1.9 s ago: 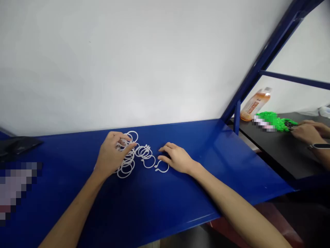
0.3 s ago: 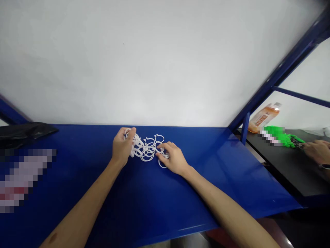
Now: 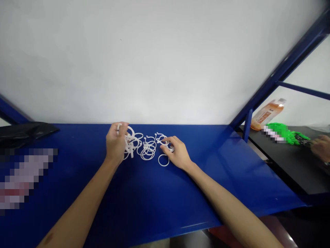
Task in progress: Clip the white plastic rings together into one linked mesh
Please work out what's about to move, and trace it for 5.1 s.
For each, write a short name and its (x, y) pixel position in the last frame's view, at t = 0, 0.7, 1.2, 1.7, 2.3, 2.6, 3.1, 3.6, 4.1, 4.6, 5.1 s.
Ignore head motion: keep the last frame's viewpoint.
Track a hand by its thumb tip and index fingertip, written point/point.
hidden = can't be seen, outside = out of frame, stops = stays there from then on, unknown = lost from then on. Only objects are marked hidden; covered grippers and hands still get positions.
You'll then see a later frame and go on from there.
pile of white plastic rings: (138, 145) (147, 150) (147, 150) (144, 150) (146, 148) (148, 148) (136, 149) (134, 151) stops
white plastic ring: hidden hidden hidden hidden (167, 160) (167, 160) (172, 159) (174, 157) (174, 156) (172, 160) (175, 170)
left hand: (125, 123)/(127, 125) (142, 132)/(145, 131) (149, 142)/(147, 134) (145, 139)/(140, 138) (140, 156)/(138, 140) (143, 150)/(138, 135) (160, 153)/(160, 144) (167, 157)/(169, 148) (167, 151)/(167, 153) (168, 154)/(168, 154) (170, 159)/(168, 165)
right hand: (162, 146)/(162, 141) (151, 161)/(155, 139) (153, 154)/(160, 138) (152, 153)/(156, 140) (167, 147)/(168, 139) (168, 157)/(167, 149) (175, 155)/(174, 156) (177, 152)/(178, 154) (172, 160)/(169, 155) (173, 157)/(173, 158) (174, 163)/(172, 168)

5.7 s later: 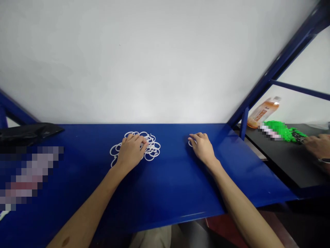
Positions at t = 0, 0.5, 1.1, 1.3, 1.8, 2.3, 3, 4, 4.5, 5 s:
white plastic ring: hidden (169, 150) (172, 154) (171, 155) (169, 158) (171, 158) (190, 142) stops
white plastic ring: hidden hidden hidden hidden hidden hidden (159, 150) (174, 151) (168, 161) (181, 143)
left hand: (147, 141)/(145, 144) (166, 154)/(167, 158) (164, 153)/(170, 148) (164, 152)/(169, 151) (160, 151)/(167, 145) (163, 151)/(166, 144) (160, 152)/(162, 152) (163, 154)/(163, 148) (163, 152)/(168, 145) (162, 153)/(162, 146)
right hand: (190, 137)/(189, 136) (172, 150)/(170, 144) (173, 149)/(171, 149) (172, 151)/(169, 151) (168, 154)/(168, 157) (171, 153)/(168, 157) (187, 137)/(186, 132) (179, 148)/(176, 147) (169, 156)/(174, 160) (183, 139)/(180, 140)

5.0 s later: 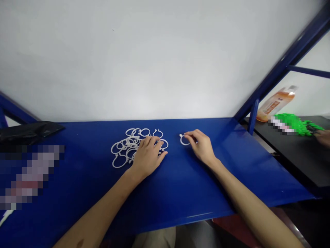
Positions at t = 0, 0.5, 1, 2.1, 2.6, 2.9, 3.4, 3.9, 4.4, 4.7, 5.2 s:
white plastic ring: (185, 140) (191, 136) (190, 136) (190, 136) (190, 136) (190, 136) (190, 136) hidden hidden hidden hidden
white plastic ring: (163, 144) (164, 149) (172, 153) (174, 147) (174, 151) (172, 158) (175, 158) (190, 136) stops
white plastic ring: hidden hidden hidden hidden hidden (166, 148) (166, 148) (171, 149) (175, 149) (177, 151) (175, 161)
left hand: (165, 150)/(164, 143) (164, 151)/(167, 148) (170, 155)/(175, 148) (168, 149)/(168, 148) (169, 149)/(167, 150) (165, 149)/(165, 152) (169, 152)/(168, 151) (168, 153)/(170, 154) (169, 152)/(172, 153) (172, 153)/(173, 141) (167, 151)/(168, 156)
right hand: (187, 135)/(184, 136) (197, 131)/(195, 130) (174, 151)/(169, 146) (174, 151)/(172, 141) (176, 148)/(173, 146) (173, 153)/(172, 156) (175, 153)/(170, 154) (199, 130)/(197, 131) (186, 135)/(185, 137) (177, 146)/(175, 147) (174, 157)/(171, 160)

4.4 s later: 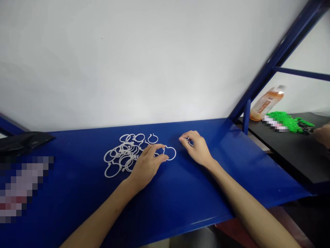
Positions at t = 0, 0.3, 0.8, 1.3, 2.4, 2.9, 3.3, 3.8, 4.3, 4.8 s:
white plastic ring: (170, 154) (171, 156) (169, 167) (190, 129) (184, 136) stops
white plastic ring: (153, 139) (153, 139) (153, 139) (153, 139) (168, 153) (172, 160) (171, 161) (169, 163) (171, 164) (165, 149)
left hand: (164, 157)/(167, 158) (166, 158)/(167, 145) (161, 156)/(163, 162) (163, 155)/(161, 147) (169, 165)/(173, 164) (166, 157)/(169, 153) (165, 156)/(166, 157) (163, 155)/(166, 160) (166, 158)/(167, 162) (165, 153)/(164, 156)
right hand: (180, 139)/(180, 141) (171, 150)/(170, 152) (168, 162)/(166, 165) (189, 127)/(185, 128) (171, 155)/(170, 152) (170, 155)/(170, 155) (169, 154)/(170, 157) (168, 155)/(169, 158) (169, 157)/(168, 161) (169, 157)/(164, 155)

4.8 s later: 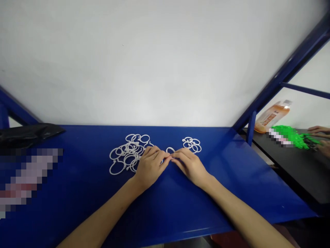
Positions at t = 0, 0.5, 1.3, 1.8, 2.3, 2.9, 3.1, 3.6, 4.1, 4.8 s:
white plastic ring: (171, 152) (185, 142) (183, 141) (183, 141) (183, 141) (183, 141) hidden hidden hidden hidden
white plastic ring: hidden (159, 160) (165, 153) (170, 168) (171, 161) (171, 157) (179, 145) (181, 148) stops
left hand: (170, 156)/(169, 159) (156, 149)/(153, 145) (163, 150)/(163, 148) (168, 161)/(166, 165) (172, 164)/(170, 160) (168, 162)/(168, 159) (164, 158)/(162, 154) (162, 160)/(162, 158) (161, 159)/(163, 161) (163, 158)/(166, 157)
right hand: (174, 160)/(169, 158) (189, 143)/(184, 144) (174, 155)/(172, 149) (174, 163)/(171, 166) (175, 159)/(172, 159) (176, 160)/(175, 159) (185, 149)/(184, 148) (187, 147)/(186, 147) (185, 148)/(183, 146) (181, 150)/(182, 151)

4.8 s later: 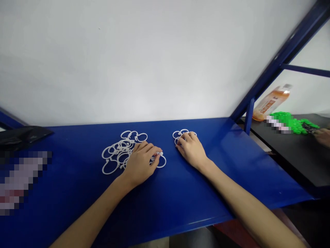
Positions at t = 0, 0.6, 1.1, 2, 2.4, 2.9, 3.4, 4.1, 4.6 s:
white plastic ring: (160, 161) (164, 158) (169, 152) (174, 143) (177, 142) stops
white plastic ring: hidden hidden hidden (155, 164) (163, 155) (164, 156) (161, 156) (165, 157) (184, 147)
left hand: (158, 153)/(162, 152) (161, 153)/(165, 153) (164, 161)/(163, 151) (156, 158)/(164, 150) (167, 161)/(165, 150) (166, 161)/(169, 147) (161, 160)/(168, 144) (166, 162)/(171, 147) (151, 167)/(166, 162)
right hand: (177, 144)/(178, 145) (166, 159)/(166, 158) (172, 150)/(170, 150) (179, 140)/(178, 140) (170, 153)/(165, 143) (166, 155)/(170, 153) (170, 157)/(164, 155) (175, 156)/(173, 157) (192, 146)/(190, 147)

